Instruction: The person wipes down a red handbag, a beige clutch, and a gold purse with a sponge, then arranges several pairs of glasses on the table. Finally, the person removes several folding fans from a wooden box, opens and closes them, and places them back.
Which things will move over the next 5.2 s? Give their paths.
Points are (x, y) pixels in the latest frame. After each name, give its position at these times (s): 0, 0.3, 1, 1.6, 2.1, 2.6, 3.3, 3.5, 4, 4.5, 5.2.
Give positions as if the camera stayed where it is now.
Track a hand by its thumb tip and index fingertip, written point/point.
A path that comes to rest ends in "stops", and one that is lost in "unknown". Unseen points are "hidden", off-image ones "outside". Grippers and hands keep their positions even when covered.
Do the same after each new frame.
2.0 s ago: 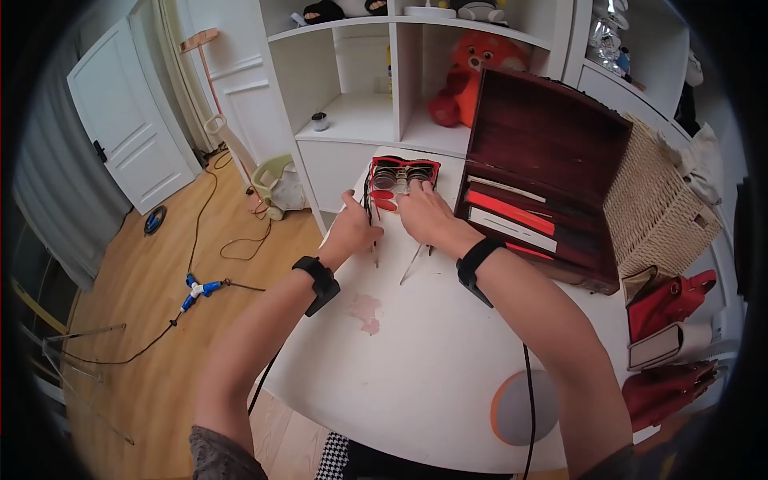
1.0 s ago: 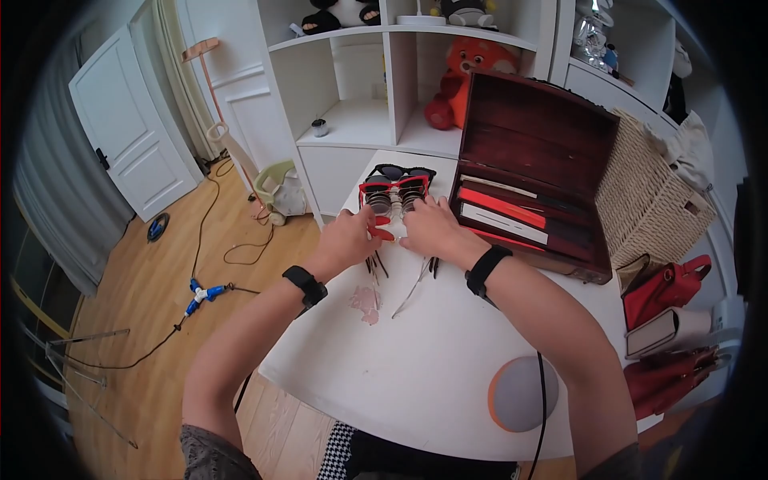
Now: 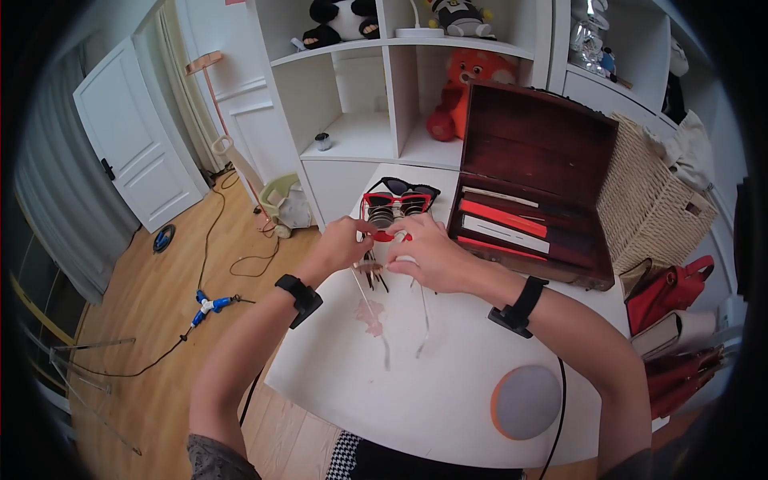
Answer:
gold-rimmed sunglasses with red oval lenses: (386, 265) (424, 227) (539, 267) (598, 234) (637, 241) (608, 277) (594, 286) (593, 294) (611, 300) stops
left hand: (371, 239)/(374, 232) (373, 242)/(373, 232) (504, 241)/(492, 224) (556, 209)/(532, 222) (554, 193)/(570, 241) (560, 307)/(572, 276) (566, 308)/(578, 285) (558, 324)/(568, 294) (581, 317)/(581, 307) (570, 302)/(575, 292) (561, 307)/(569, 291)
right hand: (397, 269)/(395, 267) (425, 230)/(422, 232) (515, 268)/(514, 274) (588, 324)/(568, 258) (603, 282)/(599, 272) (589, 293)/(595, 289) (576, 306)/(584, 302) (583, 308)/(592, 303) (605, 319)/(606, 303) (628, 288)/(636, 270) (622, 273)/(627, 262)

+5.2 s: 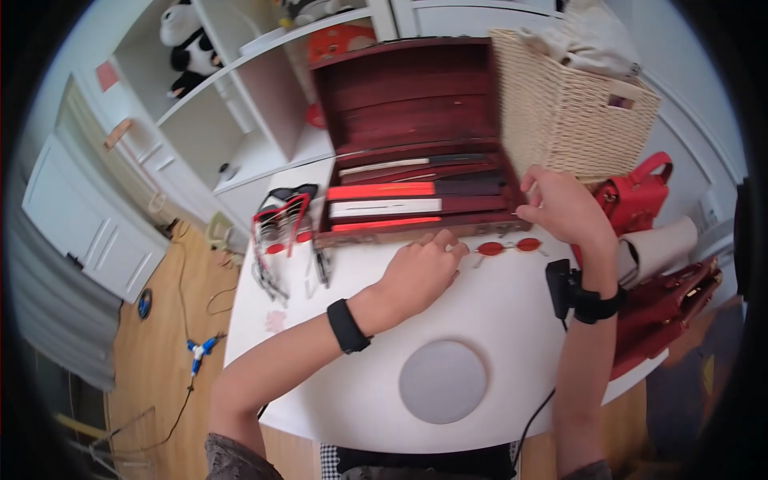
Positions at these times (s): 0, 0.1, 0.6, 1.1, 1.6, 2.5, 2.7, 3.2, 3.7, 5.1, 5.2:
gold-rimmed sunglasses with red oval lenses: (289, 242) (289, 242) (289, 242) (292, 239) (295, 245) (284, 283) (290, 298) (256, 285) (328, 232) (429, 187) (426, 184)
round clear wire-rimmed glasses: hidden hidden hidden hidden hidden (289, 263) (298, 286) (278, 305) hidden (283, 297) (283, 297)
left hand: (453, 271)/(460, 250) (383, 268)/(382, 258) (277, 256)/(275, 243) (284, 263)/(285, 244) (292, 256)/(291, 236) (289, 273)/(290, 262) (288, 278)/(284, 280) (251, 278)/(255, 245) (322, 223)/(350, 192) (421, 183)/(417, 160) (421, 181)/(412, 155)
right hand: (524, 211)/(532, 194) (495, 211)/(501, 196) (441, 234)/(446, 221) (450, 229)/(454, 216) (457, 223)/(460, 212) (452, 227)/(457, 215) (454, 226)/(459, 212) (451, 226)/(455, 207) (403, 283)/(404, 168) (459, 234)/(467, 200) (453, 222)/(467, 194)

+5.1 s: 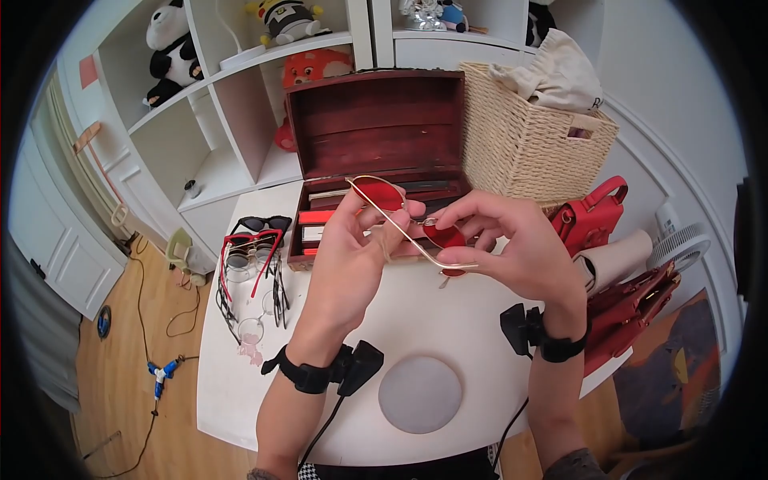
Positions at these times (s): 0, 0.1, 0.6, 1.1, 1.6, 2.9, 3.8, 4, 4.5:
gold-rimmed sunglasses with red oval lenses: (413, 216) (410, 214) (409, 227) (399, 281) (395, 286) (383, 277) stops
left hand: (407, 212)/(401, 191) (409, 211)/(398, 186) (402, 211)/(400, 203) (379, 307)/(382, 282) (373, 298)/(371, 283) (360, 291)/(344, 282) (362, 297)/(345, 294) (352, 294)/(331, 288) (347, 299)/(341, 296)
right hand: (442, 257)/(447, 228) (437, 247)/(447, 222) (464, 292)/(445, 226) (418, 290)/(425, 285) (444, 287)/(442, 271) (458, 259)/(460, 264) (459, 254)/(460, 257) stops

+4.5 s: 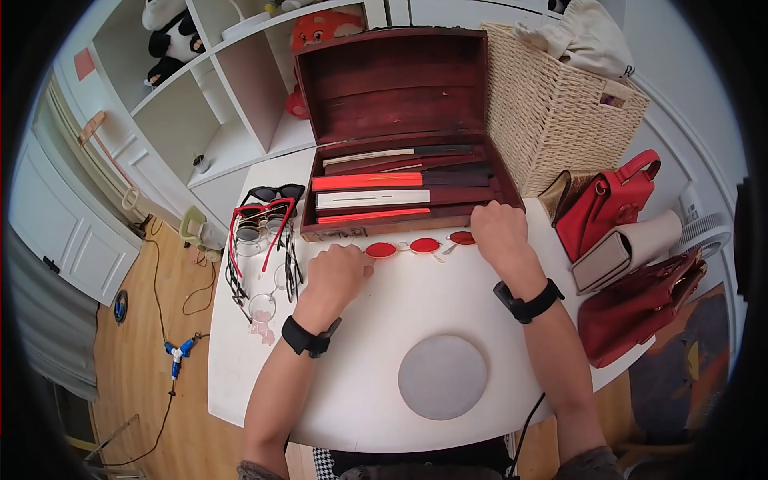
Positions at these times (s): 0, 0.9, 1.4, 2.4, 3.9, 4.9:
round grey and orange sponge: (443, 377) (446, 379) (436, 380) (560, 419) (725, 337) (646, 366)
large dark red zippered handbag: (636, 307) (636, 307) (635, 310) (687, 380) (611, 392) (530, 413)
left hand: (365, 272)/(359, 268) (446, 400)/(465, 347) (438, 408)/(457, 348) (577, 444)/(543, 417) (549, 453)/(578, 394) (405, 444)/(433, 398)
right hand: (483, 225)/(484, 227) (602, 267)/(604, 264) (684, 325)/(686, 303) (614, 440)/(665, 409) (711, 378)/(706, 360) (638, 403)/(654, 373)

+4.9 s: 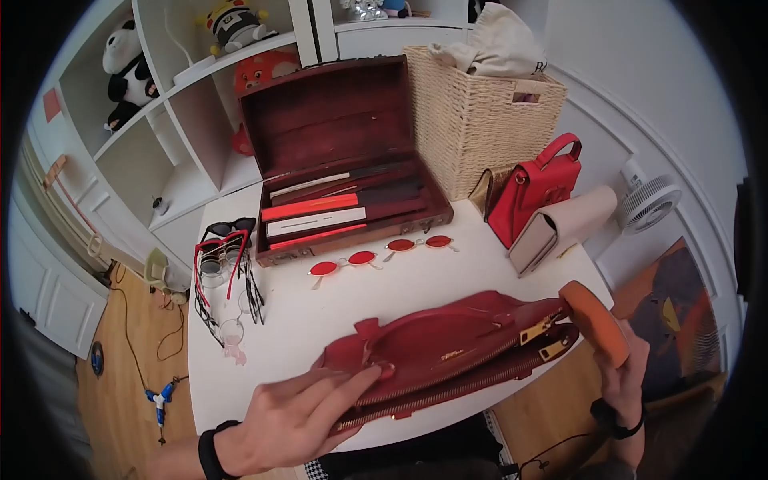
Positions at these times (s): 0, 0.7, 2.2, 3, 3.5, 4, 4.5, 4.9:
round grey and orange sponge: (594, 323) (524, 335) (433, 371) (361, 347) (306, 355) (494, 314) (523, 313) (532, 304)
large dark red zippered handbag: (444, 358) (415, 399) (380, 408) (393, 415) (385, 432) (380, 426) (405, 393) (417, 383)
left hand: (365, 417)/(375, 367) (361, 472)/(394, 460) (367, 468)/(414, 471) (351, 473)/(412, 474) outside outside (341, 464)/(368, 424) (342, 458)/(359, 404)
right hand: (594, 356)/(601, 326) (561, 354)/(523, 324) (486, 364)/(429, 353) (413, 339)/(377, 332) (342, 350)/(308, 347) (533, 332)/(495, 302) (540, 340)/(522, 304) (531, 348)/(534, 326)

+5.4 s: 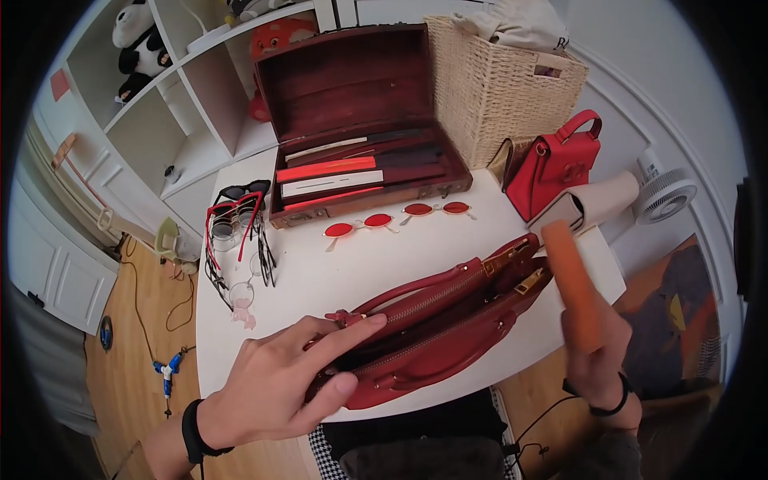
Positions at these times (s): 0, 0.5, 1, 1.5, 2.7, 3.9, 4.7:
round grey and orange sponge: (572, 286) (405, 405) (380, 443) (367, 468) (555, 294) (598, 262) hidden
large dark red zippered handbag: (432, 326) (404, 335) (398, 339) (375, 357) (393, 329) (400, 348) (408, 346)
left hand: (354, 384)/(366, 322) (339, 411)/(313, 299) (348, 414)/(318, 326) (337, 395)/(291, 317) (295, 399)/(252, 331) (332, 416)/(341, 361) (319, 414)/(359, 358)
right hand: (569, 314)/(571, 282) (428, 420)/(410, 398) (418, 458)/(394, 445) outside/(372, 477) (574, 292)/(579, 289) (631, 278)/(635, 256) (447, 388)/(441, 353)

